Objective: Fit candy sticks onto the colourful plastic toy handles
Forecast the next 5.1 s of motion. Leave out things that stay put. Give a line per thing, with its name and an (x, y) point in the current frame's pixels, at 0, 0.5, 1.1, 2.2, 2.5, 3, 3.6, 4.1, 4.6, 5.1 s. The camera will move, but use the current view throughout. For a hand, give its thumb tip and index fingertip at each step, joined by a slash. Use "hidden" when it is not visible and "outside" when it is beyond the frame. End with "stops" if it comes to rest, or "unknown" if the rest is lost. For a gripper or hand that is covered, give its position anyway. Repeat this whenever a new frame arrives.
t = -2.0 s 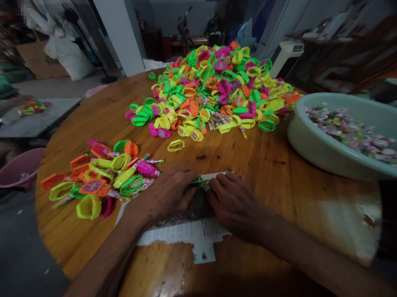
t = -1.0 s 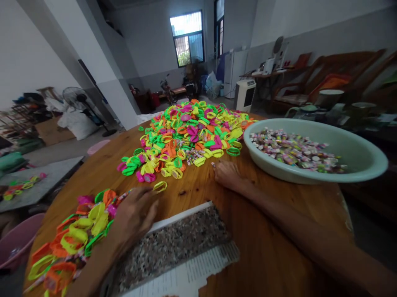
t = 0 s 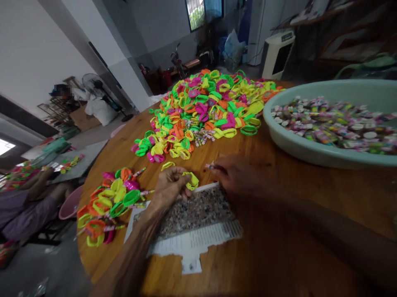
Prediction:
yellow plastic toy watch: (191, 181) (188, 190) (190, 191) (193, 192) (193, 191) (161, 189) (120, 182) hidden hidden hidden
wrapped candy stick: (210, 167) (196, 198) (196, 199) (193, 203) (195, 202) (166, 205) (129, 175) hidden hidden hidden
yellow plastic toy watch: (168, 167) (168, 167) (168, 167) (168, 167) (168, 167) (168, 167) (168, 167) (171, 167) (170, 188) (174, 198)
wrapped candy stick: hidden hidden hidden hidden hidden hidden hidden hidden (187, 178) (185, 196)
left hand: (195, 175)/(189, 175) (177, 192)/(180, 195) (178, 192)/(186, 187) (181, 192)/(181, 199) (182, 192)/(182, 200) (149, 191)/(155, 192) (118, 182)/(120, 178) (171, 171)/(172, 165) (173, 193)/(176, 184) (174, 203)/(180, 196)
right hand: (214, 169)/(218, 175) (200, 205)/(200, 207) (198, 204)/(198, 205) (197, 213)/(198, 216) (198, 214)/(198, 215) (189, 212)/(191, 211) (203, 150)/(203, 144) (207, 150)/(206, 148) (188, 178)/(191, 181) (188, 201)/(189, 203)

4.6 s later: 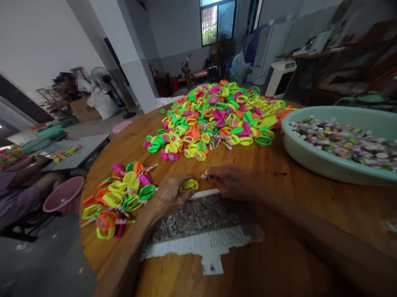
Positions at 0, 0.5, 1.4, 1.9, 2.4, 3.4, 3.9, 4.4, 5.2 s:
yellow plastic toy watch: (189, 185) (193, 195) (196, 195) (196, 195) (195, 195) (189, 192) (135, 173) hidden hidden
wrapped candy stick: (207, 177) (205, 194) (205, 197) (205, 197) (203, 196) (200, 196) (149, 168) hidden hidden
yellow plastic toy watch: hidden hidden hidden hidden hidden (200, 155) (200, 155) (197, 158) (197, 195)
wrapped candy stick: hidden hidden hidden hidden hidden hidden hidden (226, 163) (209, 192)
left hand: (193, 190)/(195, 182) (194, 200)/(198, 194) (194, 199)/(196, 200) (194, 200)/(197, 201) (192, 200)/(197, 200) (188, 195)/(192, 190) (145, 171)/(143, 164) (203, 161)/(198, 159) (197, 201)/(199, 187)
right hand: (209, 177)/(210, 181) (210, 199)/(209, 201) (216, 211)/(216, 216) (212, 208)/(212, 211) (212, 209)/(212, 210) (210, 198)/(212, 197) (228, 150)/(226, 145) (235, 172)/(229, 169) (212, 196)/(213, 199)

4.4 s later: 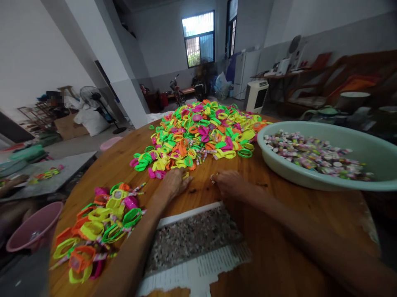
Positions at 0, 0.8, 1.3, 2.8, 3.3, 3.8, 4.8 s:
yellow plastic toy watch: (185, 175) (184, 216) (185, 217) hidden hidden hidden hidden
wrapped candy stick: (213, 178) (196, 213) (196, 216) hidden hidden hidden hidden
green plastic toy watch: hidden hidden hidden (188, 166) (175, 188) (174, 191) (182, 209)
left hand: (191, 177)/(186, 176) (184, 223)/(187, 207) (184, 223)/(187, 209) (155, 193)/(153, 181) (177, 189)/(175, 180) (174, 185)/(172, 192) (182, 203)/(181, 197)
right hand: (222, 187)/(217, 185) (199, 216)/(201, 220) (202, 225)/(201, 227) (193, 172)/(188, 163) (201, 163)/(203, 163) (206, 169)/(206, 165) (202, 226)/(205, 228)

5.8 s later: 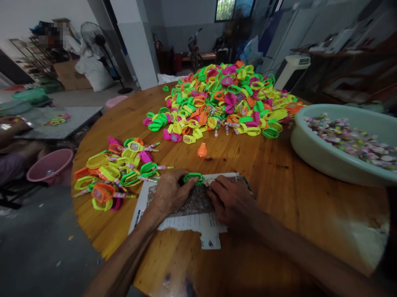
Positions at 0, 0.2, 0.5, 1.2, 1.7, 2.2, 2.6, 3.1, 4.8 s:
green plastic toy watch: (194, 179) (194, 179) (195, 180) (118, 154) (104, 157) stops
wrapped candy stick: (207, 184) (206, 184) (208, 183) (140, 154) hidden hidden hidden hidden hidden
orange plastic toy watch: (202, 150) (202, 150) (202, 150) (202, 150) (202, 150) (203, 154) (203, 172) (206, 175) (156, 155)
wrapped candy stick: hidden hidden hidden hidden hidden hidden (221, 159) (216, 173) (175, 155)
left hand: (196, 177)/(192, 181) (196, 177)/(192, 183) (196, 178)/(193, 183) (127, 154)/(123, 152) (177, 143)/(171, 145) (204, 155)/(201, 158) (201, 178)/(208, 176) (203, 181)/(209, 178) (156, 165)/(159, 162)
right hand: (211, 190)/(209, 192) (211, 193)/(210, 196) (217, 198)/(212, 197) (220, 138)/(222, 140) (218, 141)/(217, 137) unknown

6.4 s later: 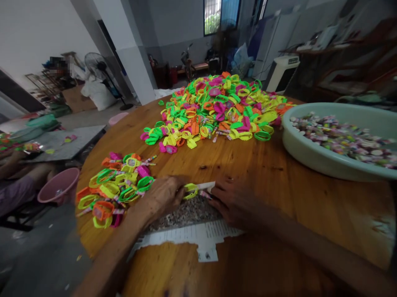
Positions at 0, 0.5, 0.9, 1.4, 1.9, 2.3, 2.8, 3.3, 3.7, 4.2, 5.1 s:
yellow plastic toy watch: (190, 191) (193, 190) (193, 191) (194, 190) (195, 189) (166, 182) hidden hidden hidden hidden hidden
wrapped candy stick: (205, 195) (203, 193) (203, 193) (202, 191) (202, 192) (181, 184) hidden hidden hidden hidden hidden
yellow plastic toy watch: (192, 144) (192, 144) (192, 144) (192, 144) (192, 144) (192, 144) (192, 144) (191, 160) (191, 174) (196, 185) (196, 188)
wrapped candy stick: hidden hidden (215, 137) (215, 137) (215, 137) (215, 137) (211, 149) (207, 163) (207, 178) (205, 189) (202, 191)
left hand: (183, 188)/(183, 194) (191, 187)/(190, 192) (191, 187)/(189, 193) (189, 188)/(189, 193) (188, 188)/(189, 194) (163, 182)/(164, 186) (163, 157)/(169, 150) unknown
right hand: (212, 200)/(213, 202) (209, 200)/(208, 202) (210, 202)/(208, 204) (209, 200)/(206, 200) (211, 204)/(210, 206) (211, 167)/(212, 170) unknown

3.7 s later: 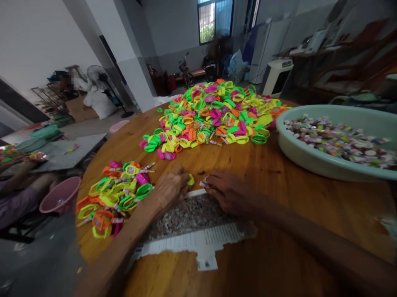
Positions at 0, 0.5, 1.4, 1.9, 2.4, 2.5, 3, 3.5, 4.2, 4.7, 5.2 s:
yellow plastic toy watch: (190, 180) (194, 190) (194, 194) (89, 182) hidden hidden hidden hidden hidden hidden hidden
wrapped candy stick: (204, 184) (203, 195) (200, 197) (111, 177) hidden hidden hidden hidden hidden hidden hidden
pink plastic toy watch: (169, 155) (169, 155) (169, 155) (169, 155) (173, 156) (172, 155) (188, 189) (191, 195) (191, 195) (192, 193) (188, 194)
wrapped candy stick: hidden hidden hidden (212, 141) (211, 159) (210, 164) (203, 187) (202, 192) (203, 197) (202, 198) (201, 192)
left hand: (188, 185)/(187, 185) (194, 198)/(195, 201) (192, 201)/(195, 204) (95, 178)/(96, 178) (175, 159)/(172, 158) (176, 159)/(172, 162) (187, 195)/(189, 177) (187, 201)/(195, 192) (191, 200)/(196, 194) (189, 202)/(195, 193) (189, 202)/(191, 194)
right hand: (209, 186)/(208, 189) (208, 200)/(206, 201) (207, 205)/(205, 208) (214, 146)/(215, 143) (215, 162)/(215, 164) (214, 165)/(215, 169) (208, 190)/(210, 195) (207, 197)/(209, 202) (209, 205)/(209, 207) (210, 208)/(211, 210) (197, 195)/(201, 196)

